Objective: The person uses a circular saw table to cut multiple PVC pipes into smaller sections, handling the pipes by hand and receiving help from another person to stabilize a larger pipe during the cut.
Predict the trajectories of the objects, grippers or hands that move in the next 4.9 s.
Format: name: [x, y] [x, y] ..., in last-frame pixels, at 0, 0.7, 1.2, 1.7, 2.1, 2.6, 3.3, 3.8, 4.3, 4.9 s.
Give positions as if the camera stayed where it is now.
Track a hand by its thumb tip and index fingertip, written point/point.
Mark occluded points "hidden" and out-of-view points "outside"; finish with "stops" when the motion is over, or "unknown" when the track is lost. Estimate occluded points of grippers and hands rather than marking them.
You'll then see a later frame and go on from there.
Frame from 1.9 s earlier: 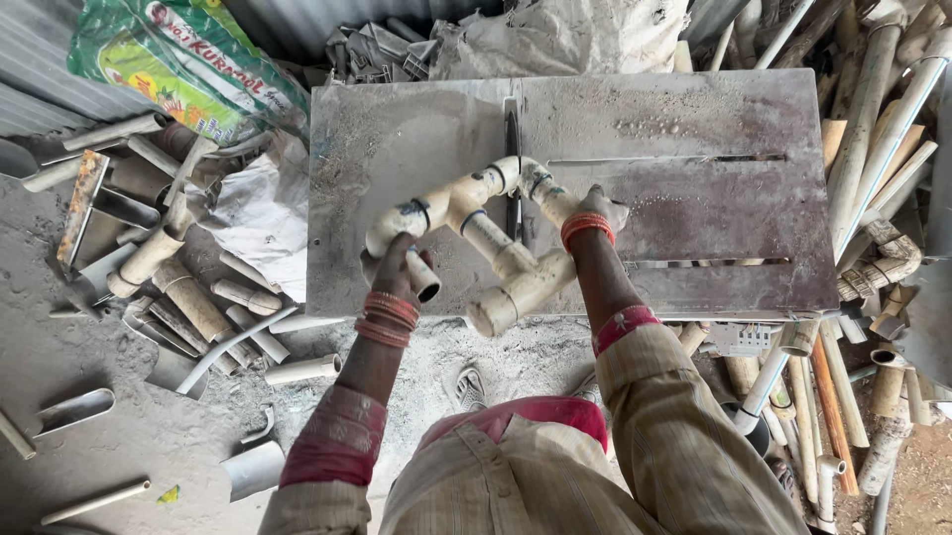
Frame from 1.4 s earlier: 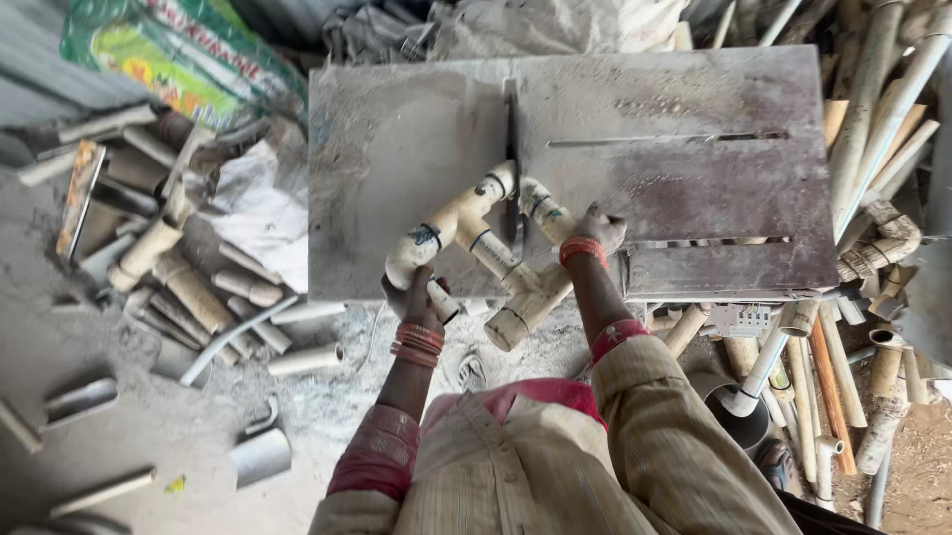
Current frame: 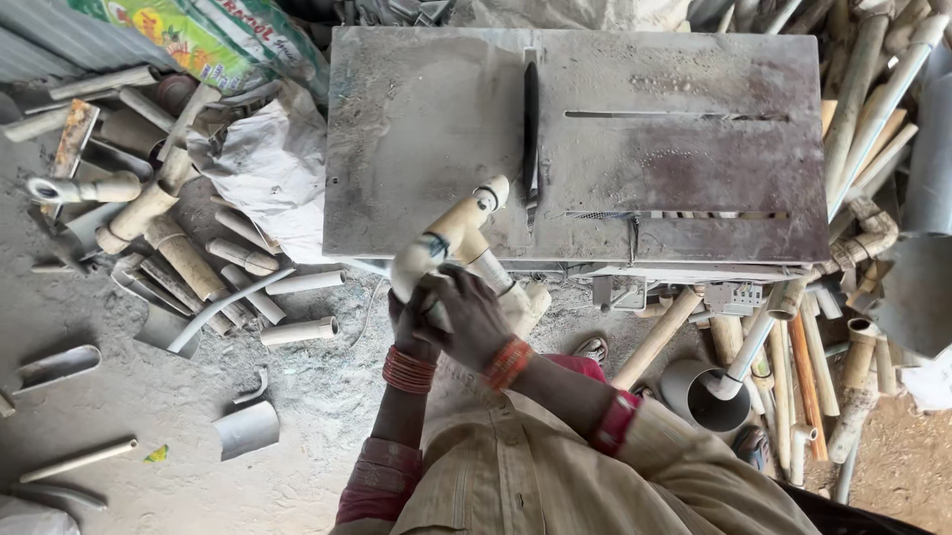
branched cream PVC pipe assembly: [464, 250] [497, 252] [496, 266] [522, 258] [518, 250] [513, 258] [511, 257] [504, 248] [504, 235] [491, 230]
cream PVC pipe offcut with coupling: [89, 189] [198, 179] stops
left hand: [421, 280]/[411, 263] [465, 307]/[465, 299] [520, 322]/[505, 312] [490, 288]/[479, 279] [465, 281]/[457, 274] [457, 275]/[436, 282] [461, 272]/[433, 278] [457, 268]/[435, 270] [472, 234]/[461, 217] [495, 292]/[475, 287]
right hand: [417, 332]/[424, 281] [571, 248]/[567, 252] [544, 229]/[567, 212] [581, 285]/[606, 277] [588, 283]/[597, 277] [575, 275]/[584, 274] [573, 275]/[580, 283] [648, 334]/[610, 302] [534, 280]/[513, 272] [527, 289]/[511, 307]

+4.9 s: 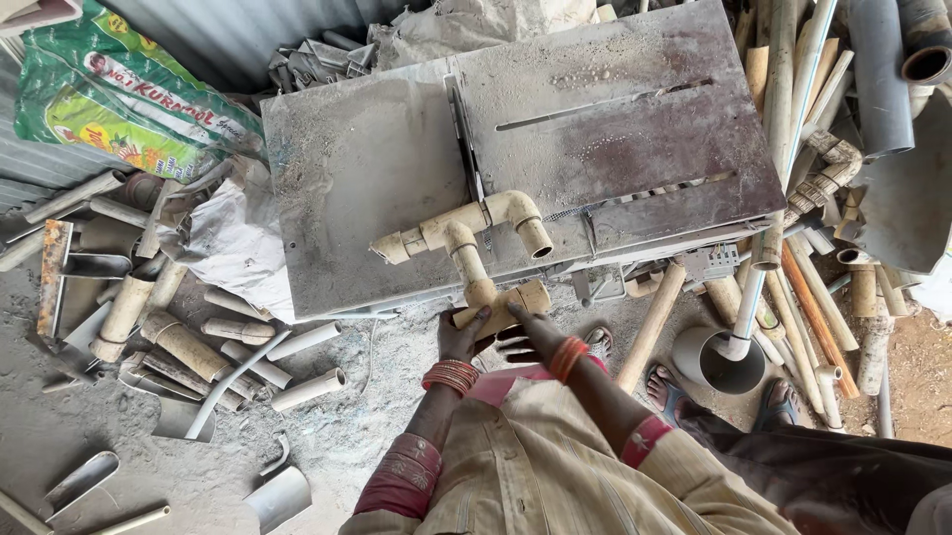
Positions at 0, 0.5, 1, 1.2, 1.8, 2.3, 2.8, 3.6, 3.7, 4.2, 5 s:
branched cream PVC pipe assembly: [467, 253] [460, 250] [455, 250] [456, 249] [459, 250] [455, 246] [454, 243] [453, 241] stops
left hand: [486, 312]/[466, 311] [459, 291]/[453, 304] [433, 298]/[446, 307] [427, 294]/[441, 300] [428, 291]/[440, 293] [422, 287]/[438, 290] [421, 284]/[440, 290] [419, 280]/[438, 286] stops
right hand: [514, 302]/[506, 322] [529, 228]/[539, 230] [532, 228]/[541, 238] [531, 228]/[540, 239] [530, 222]/[537, 238] [530, 219]/[536, 235] [528, 216]/[535, 232] [529, 213]/[535, 231] [529, 214]/[535, 231] [528, 212]/[533, 230] [526, 210]/[531, 222]

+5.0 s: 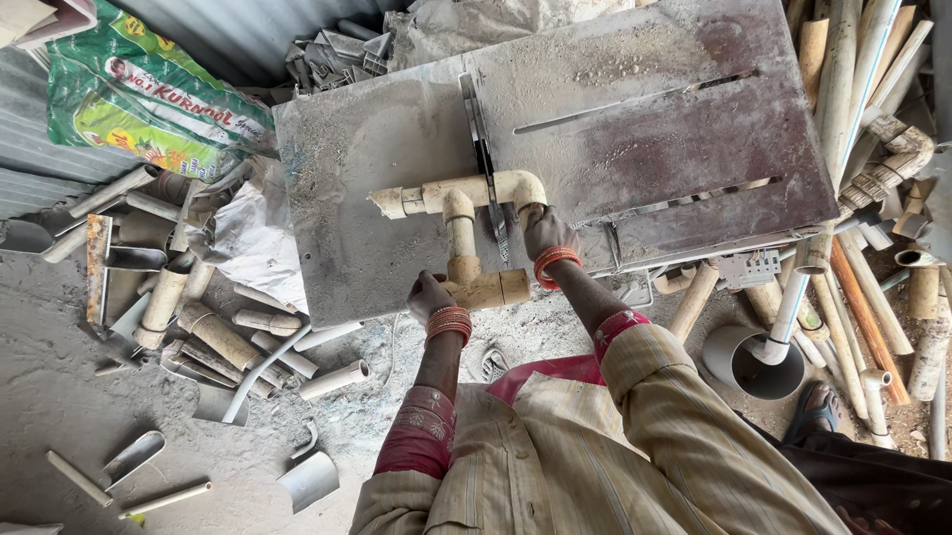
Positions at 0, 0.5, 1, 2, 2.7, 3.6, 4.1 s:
branched cream PVC pipe assembly: [461, 230] [458, 224] [460, 217] [457, 289] [497, 317] [511, 250] [501, 231]
cream PVC elbow piece: hidden hidden [518, 177] [269, 320] [162, 351] stops
left hand: [423, 275]/[444, 279] [417, 262]/[439, 270] [428, 255]/[447, 261] [430, 340]/[440, 342] [421, 336]/[429, 336] [469, 291]/[448, 270] [451, 275]/[450, 256]
right hand: [539, 205]/[545, 218] [534, 200]/[544, 216] [530, 197]/[544, 212] [374, 443]/[377, 349] [539, 349]/[550, 308] [567, 266]/[590, 227] [567, 273]/[571, 230]

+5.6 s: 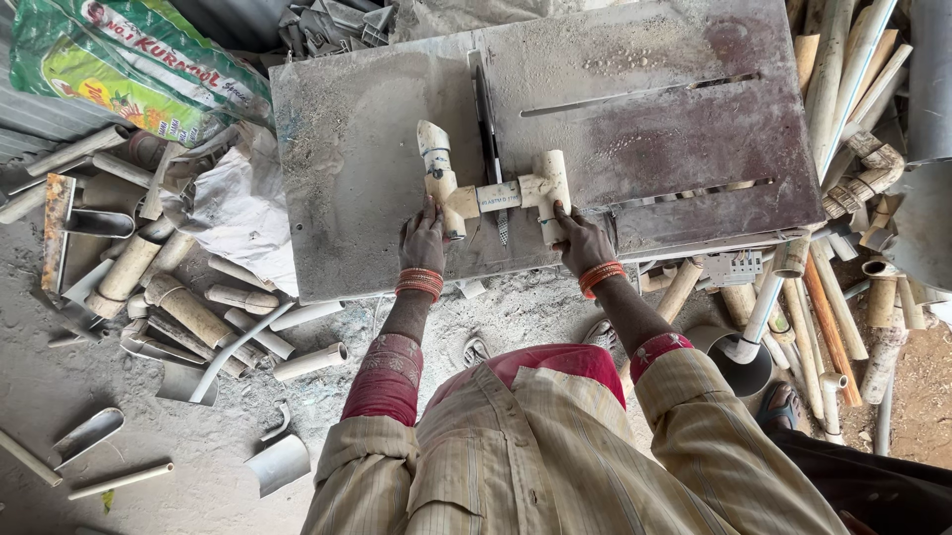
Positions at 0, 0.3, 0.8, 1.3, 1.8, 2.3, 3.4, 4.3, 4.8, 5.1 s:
branched cream PVC pipe assembly: [495, 196] [494, 194] [493, 190] [492, 188] [492, 186] [491, 183] [487, 180] [481, 174] [443, 180] [445, 267]
cream PVC tee piece: hidden hidden hidden hidden hidden hidden hidden [541, 165] [538, 180] [576, 259]
left hand: [442, 241]/[440, 207] [440, 240]/[439, 207] [440, 237]/[438, 204] [441, 237]/[435, 200] [437, 228]/[434, 197] [442, 230]/[433, 194] [436, 215]/[437, 194] [451, 206]/[443, 181] [451, 222]/[417, 203] [466, 311]/[436, 301]
right hand: [556, 241]/[553, 200] [555, 239]/[552, 196] [553, 240]/[554, 196] [553, 236]/[551, 191] [553, 236]/[551, 191] [552, 232]/[551, 189] [549, 224]/[549, 184] [547, 213]/[546, 170] [547, 218]/[566, 182] [572, 293]/[586, 274]

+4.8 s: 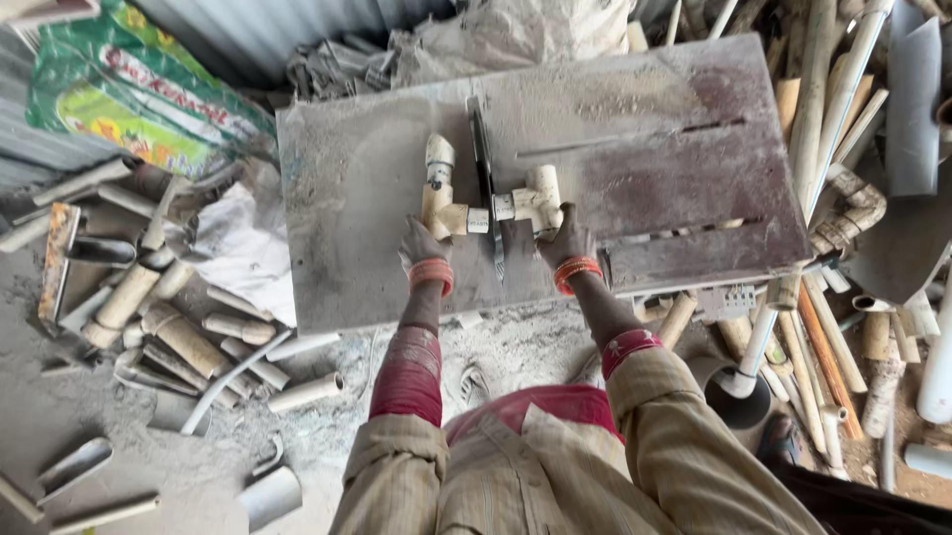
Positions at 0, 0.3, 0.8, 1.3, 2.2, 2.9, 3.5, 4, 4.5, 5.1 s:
branched cream PVC pipe assembly: [443, 201] [444, 286] [492, 397] [307, 475] hidden hidden hidden hidden hidden hidden
cream PVC tee piece: [535, 202] [572, 279] [531, 392] [388, 451] hidden hidden hidden hidden hidden hidden
long wide white PVC pipe: hidden hidden hidden outside outside outside outside [648, 251] [638, 253] [606, 258]
left hand: [451, 241]/[417, 222] [463, 330]/[434, 319] [501, 419]/[518, 418] [304, 483]/[328, 437] [360, 393]/[360, 385] [376, 362]/[379, 353] [360, 320]/[351, 307] [319, 271]/[317, 267] [307, 268]/[314, 280] [331, 281]/[320, 267]
right hand: [545, 239]/[563, 204] [569, 313]/[582, 294] [542, 405]/[532, 409] [386, 469]/[388, 437] [613, 380]/[617, 367] [757, 360]/[734, 361] [822, 255]/[763, 287] [750, 241]/[696, 285] [649, 250]/[651, 227] [582, 267]/[600, 234]

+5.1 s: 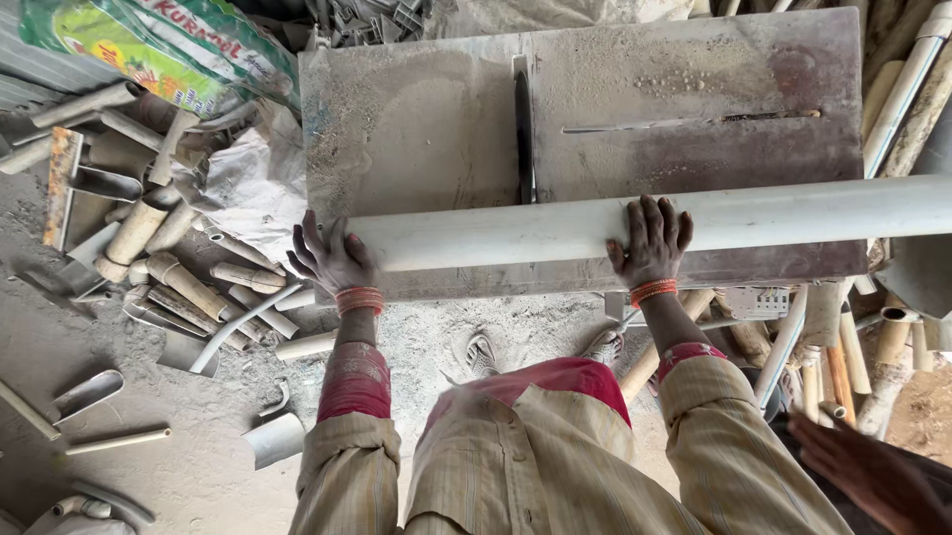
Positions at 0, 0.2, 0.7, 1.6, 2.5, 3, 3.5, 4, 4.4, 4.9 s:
long wide white PVC pipe: [640, 224] [637, 224] [642, 227] [646, 222] [648, 222] [648, 221] [649, 215] [643, 211] [646, 209] [647, 203]
left hand: [351, 227]/[340, 213] [352, 217]/[351, 206] [380, 230]/[374, 207] [369, 221]/[365, 199] [360, 216]/[358, 198] [356, 213]/[355, 197] [360, 204]/[359, 191] [432, 208]/[410, 190] [427, 201]/[409, 190] [421, 191]/[405, 181]
right hand: [612, 233]/[634, 201] [615, 230]/[634, 199] [618, 225]/[632, 196] [625, 213]/[634, 192] [630, 207]/[636, 189] [630, 203]/[635, 190] [644, 194]/[649, 182] [632, 193]/[651, 180] [625, 192]/[651, 187] [627, 185]/[649, 180]

